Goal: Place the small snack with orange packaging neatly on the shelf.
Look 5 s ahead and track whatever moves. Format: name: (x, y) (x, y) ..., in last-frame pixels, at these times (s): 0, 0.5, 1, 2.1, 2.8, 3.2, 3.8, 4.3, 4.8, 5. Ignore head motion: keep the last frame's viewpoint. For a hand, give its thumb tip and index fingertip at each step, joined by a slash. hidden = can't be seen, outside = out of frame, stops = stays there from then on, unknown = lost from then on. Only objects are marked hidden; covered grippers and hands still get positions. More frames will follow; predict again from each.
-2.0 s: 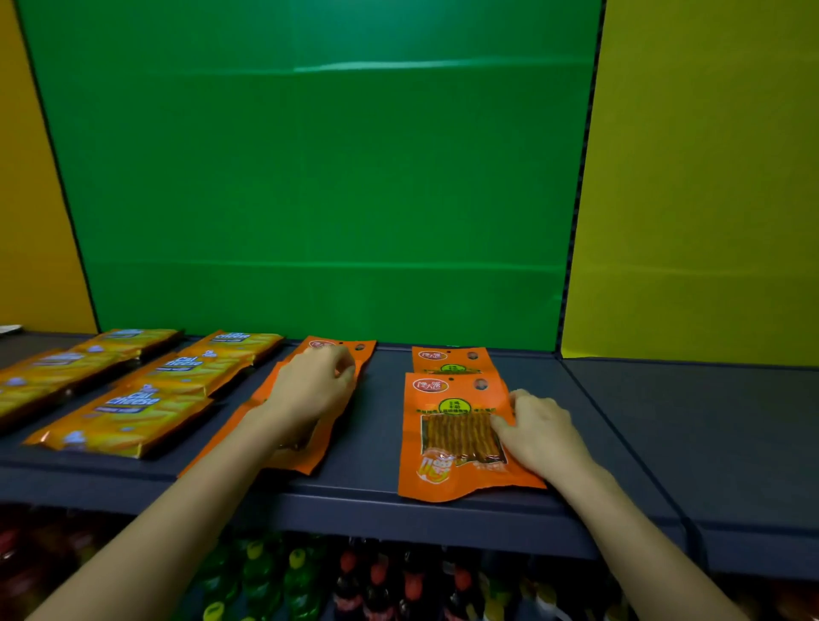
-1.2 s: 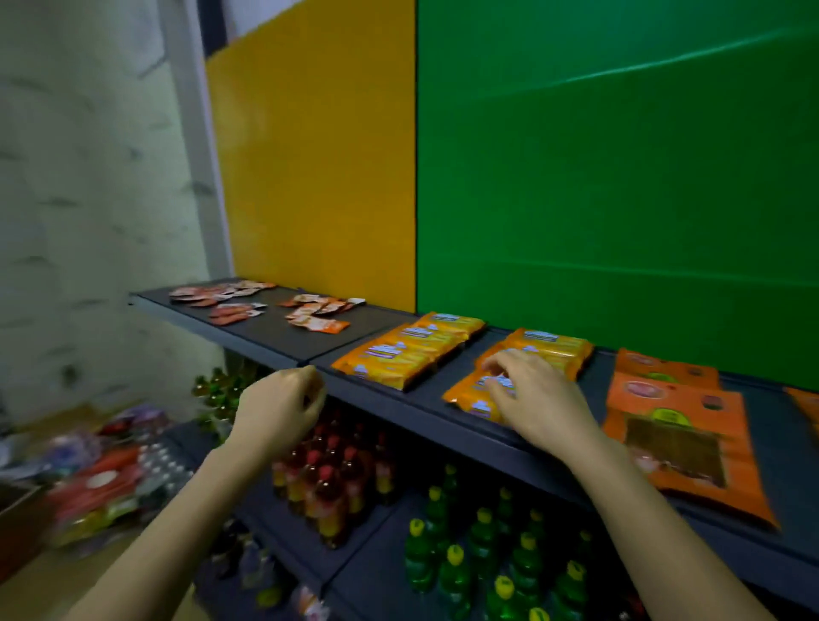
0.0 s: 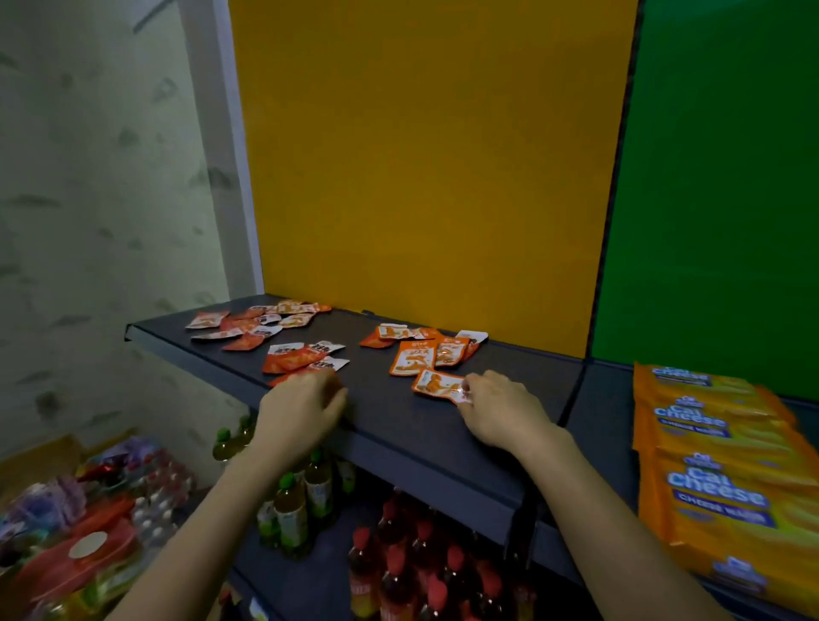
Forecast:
small orange snack packet: (413, 357) (414, 359) (418, 354) (395, 328) (369, 315) (402, 326) (399, 317) (393, 289) (447, 307) (506, 331)
small orange snack packet: (402, 332) (402, 332) (402, 332) (402, 332) (402, 332) (402, 332) (383, 337) (387, 314) (435, 338) (488, 368)
small orange snack packet: (443, 385) (449, 389) (479, 388) (459, 358) (465, 361) (455, 373) (462, 358) (472, 350) (530, 376) (639, 451)
small orange snack packet: (450, 351) (450, 351) (450, 351) (450, 351) (450, 351) (444, 350) (443, 335) (455, 322) (512, 332) (607, 381)
left hand: (348, 380)/(343, 379) (419, 344)/(388, 355) (427, 359)/(407, 336) (397, 332)/(387, 329) (374, 318)/(366, 321) (407, 329)/(400, 327) (407, 320)/(396, 316) (398, 289)/(398, 289) (446, 307)/(457, 307) (507, 331)/(516, 330)
right hand: (462, 395)/(464, 381) (447, 371)/(470, 370) (453, 384)/(493, 362) (443, 339)/(480, 336) (439, 351)/(473, 347) (431, 346)/(473, 351) (436, 336)/(453, 336) (447, 325)/(466, 321) (513, 333)/(512, 344) (621, 388)/(622, 396)

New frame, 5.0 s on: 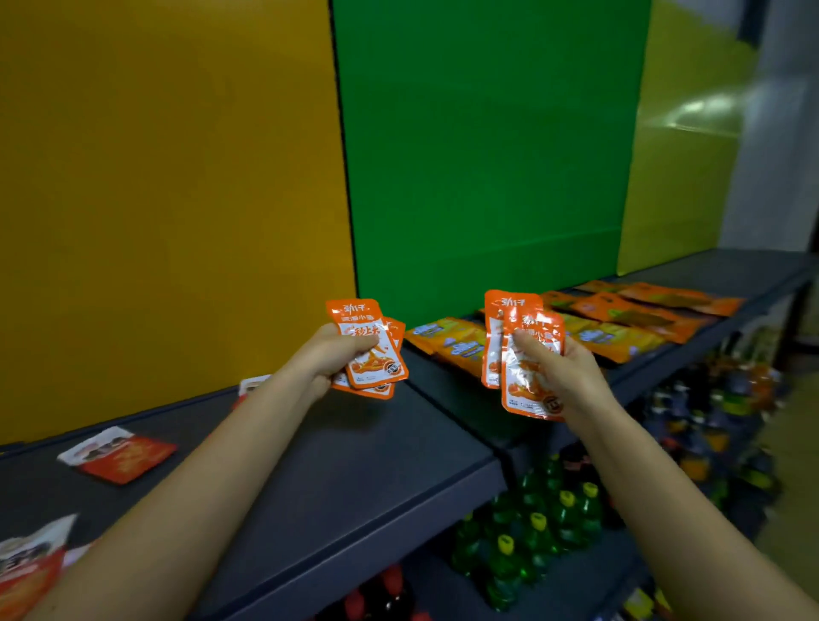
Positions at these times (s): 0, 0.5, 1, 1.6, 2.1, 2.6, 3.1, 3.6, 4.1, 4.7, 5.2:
small orange snack packet: (367, 343) (592, 318) (720, 312) (728, 273) (684, 263) (667, 265) (637, 278) (649, 261) (676, 286) stops
small orange snack packet: (377, 383) (627, 352) (764, 334) (762, 280) (715, 268) (692, 267) (654, 278) (666, 274) (679, 265) (664, 269) (657, 271)
small orange snack packet: (532, 364) (785, 354) outside outside (778, 273) (734, 264) (707, 269) (705, 269) (711, 270) (712, 272) (719, 268)
small orange snack packet: (499, 334) (757, 321) outside outside (772, 256) (743, 249) (719, 253) (716, 253) (722, 255) (721, 257) (729, 253)
left hand: (380, 341)/(377, 338) (611, 318)/(616, 314) (744, 309)/(747, 305) (744, 271)/(747, 268) (699, 262)/(700, 259) (677, 265)/(684, 260) (651, 273)/(635, 275) (659, 253)/(650, 258) (683, 278)/(684, 283) (682, 275)/(653, 276) (686, 272)/(656, 272)
right hand: (515, 333)/(515, 338) (771, 320)/(756, 335) outside outside (767, 260)/(769, 265) (722, 254)/(726, 256) (701, 259)/(694, 262) (700, 258)/(695, 260) (706, 259)/(699, 262) (707, 261)/(700, 264) (712, 258)/(708, 261)

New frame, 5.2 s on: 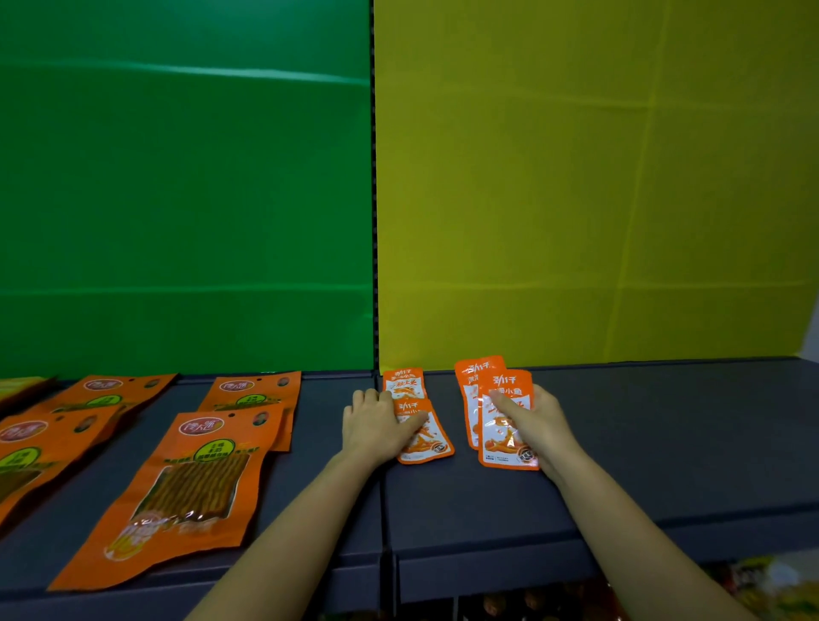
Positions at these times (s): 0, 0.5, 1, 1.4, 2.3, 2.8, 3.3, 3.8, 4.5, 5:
small orange snack packet: (421, 431) (407, 418) (415, 422) (415, 422) (415, 422) (415, 422) hidden hidden hidden hidden
small orange snack packet: (507, 420) (474, 491) (470, 494) (501, 466) (492, 384) hidden hidden hidden hidden hidden
small orange snack packet: (473, 394) (425, 476) (422, 493) (436, 484) (442, 481) (442, 481) hidden hidden hidden hidden
left hand: (424, 406)/(388, 388) (394, 403)/(384, 416) (420, 430)/(395, 448) (416, 429)/(395, 442) (377, 424)/(374, 426) (215, 432)/(190, 430) unknown
right hand: (488, 392)/(495, 396) (445, 451)/(450, 447) (442, 454)/(462, 457) (469, 431)/(479, 450) (493, 373)/(512, 380) (424, 348)/(418, 344) outside unknown

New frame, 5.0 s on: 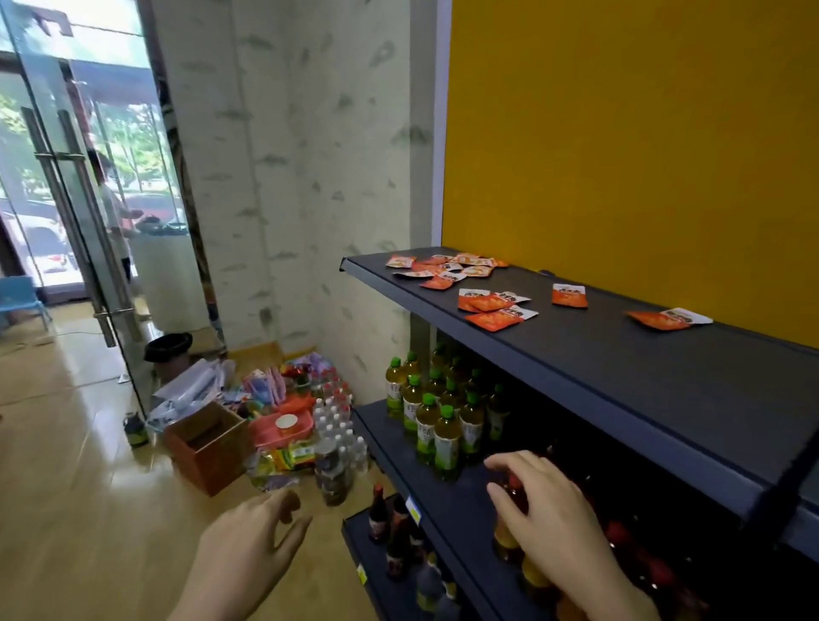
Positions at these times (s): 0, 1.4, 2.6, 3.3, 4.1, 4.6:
small orange snack packet: (416, 273) (425, 268) (406, 266) (407, 258) (464, 252) (477, 257)
small orange snack packet: (401, 261) (401, 261) (416, 266) (412, 233) (460, 223) (478, 243)
small orange snack packet: hidden (450, 248) (450, 248) (450, 248) (450, 248) (465, 258)
small orange snack packet: (476, 270) (476, 270) (492, 256) (486, 264) (497, 238) (512, 246)
left hand: (324, 500)/(314, 498) (429, 270)/(413, 271) (409, 260)/(395, 248) (410, 247)/(406, 245) (460, 235)/(456, 242) (472, 249)/(465, 242)
right hand: (486, 471)/(475, 451) (467, 257)/(474, 257) (487, 256)/(491, 255) (481, 258)/(505, 261) (493, 236)/(495, 237) (505, 240)/(510, 241)

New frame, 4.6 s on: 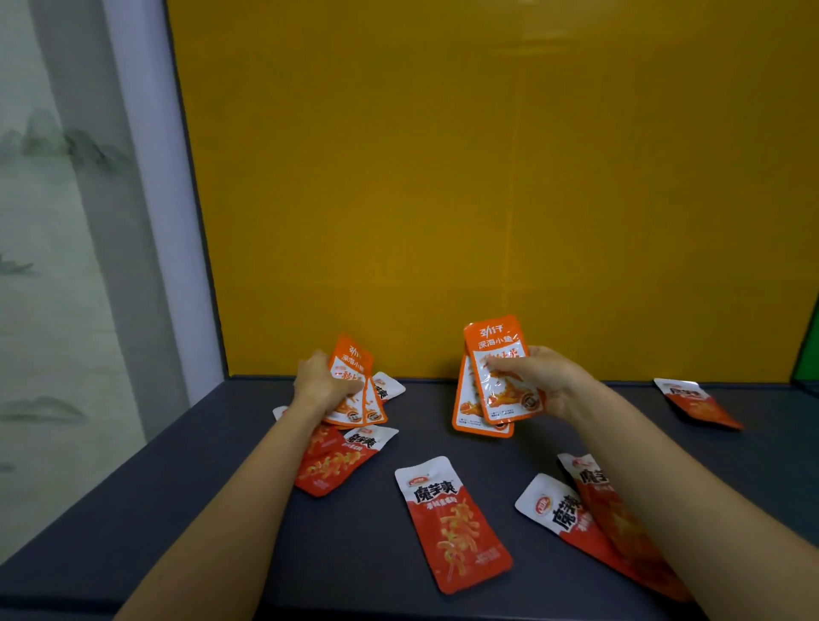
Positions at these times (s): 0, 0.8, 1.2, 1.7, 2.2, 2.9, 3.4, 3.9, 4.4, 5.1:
small orange snack packet: (347, 383) (358, 306) outside outside outside outside outside outside outside outside
small orange snack packet: (363, 365) (387, 295) outside outside hidden hidden outside outside outside outside
small orange snack packet: (372, 405) (405, 336) outside outside hidden hidden outside outside outside outside
small orange snack packet: (503, 369) (756, 406) outside hidden hidden hidden hidden outside outside outside
small orange snack packet: (479, 403) (676, 382) outside hidden hidden hidden outside outside outside outside
left hand: (365, 381)/(338, 370) (384, 299)/(353, 256) outside outside unknown
right hand: (481, 362)/(488, 360) (717, 390)/(718, 389) outside unknown

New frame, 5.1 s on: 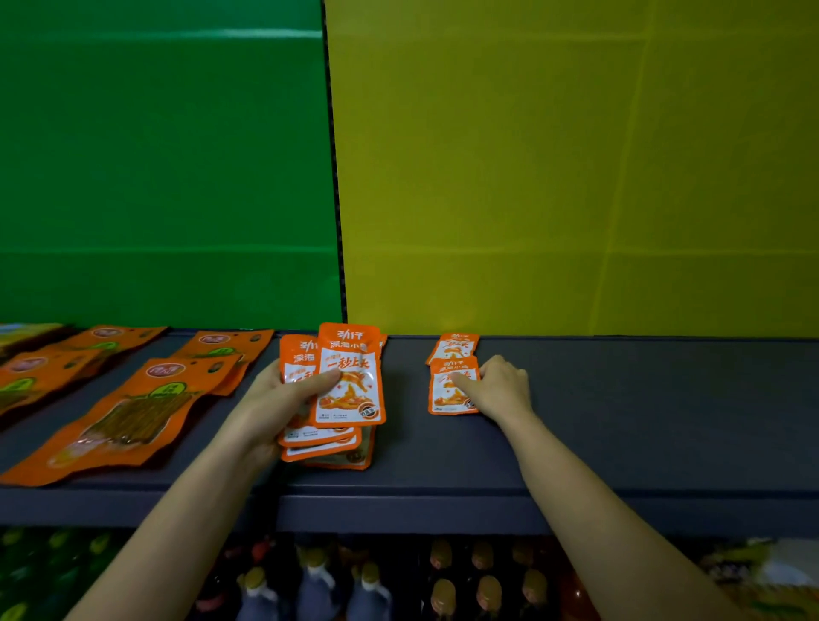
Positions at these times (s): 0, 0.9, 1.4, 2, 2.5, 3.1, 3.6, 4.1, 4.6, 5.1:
small orange snack packet: (302, 388) (326, 385) (367, 391) (499, 358) (545, 329) (543, 355) (547, 354) stops
small orange snack packet: (320, 447) (333, 440) (369, 451) (465, 364) (467, 325) (488, 341) (568, 380) (574, 367) (563, 386) (585, 392)
small orange snack packet: (314, 457) hidden hidden (500, 405) (483, 361) (486, 380) (565, 436) (589, 441) (597, 442) (603, 440)
small orange snack packet: (349, 374) (466, 425) (450, 437) (457, 438) stops
left hand: (344, 373)/(335, 365) (343, 352)/(341, 353) (383, 361)/(371, 357) (460, 332)/(484, 337) (455, 326)/(471, 322) (482, 340)/(486, 335) (553, 383)/(552, 367) (576, 399)/(550, 381) (580, 396)/(554, 383) (405, 409)/(375, 413)
right hand: (453, 371)/(485, 373) (454, 411)/(477, 411) (431, 375)/(449, 395) (503, 346)/(504, 359) (555, 321)/(567, 332) (567, 346)/(581, 343) (558, 357)/(565, 364) (585, 352)/(576, 354) (579, 365)/(591, 358) (575, 348)/(565, 336)

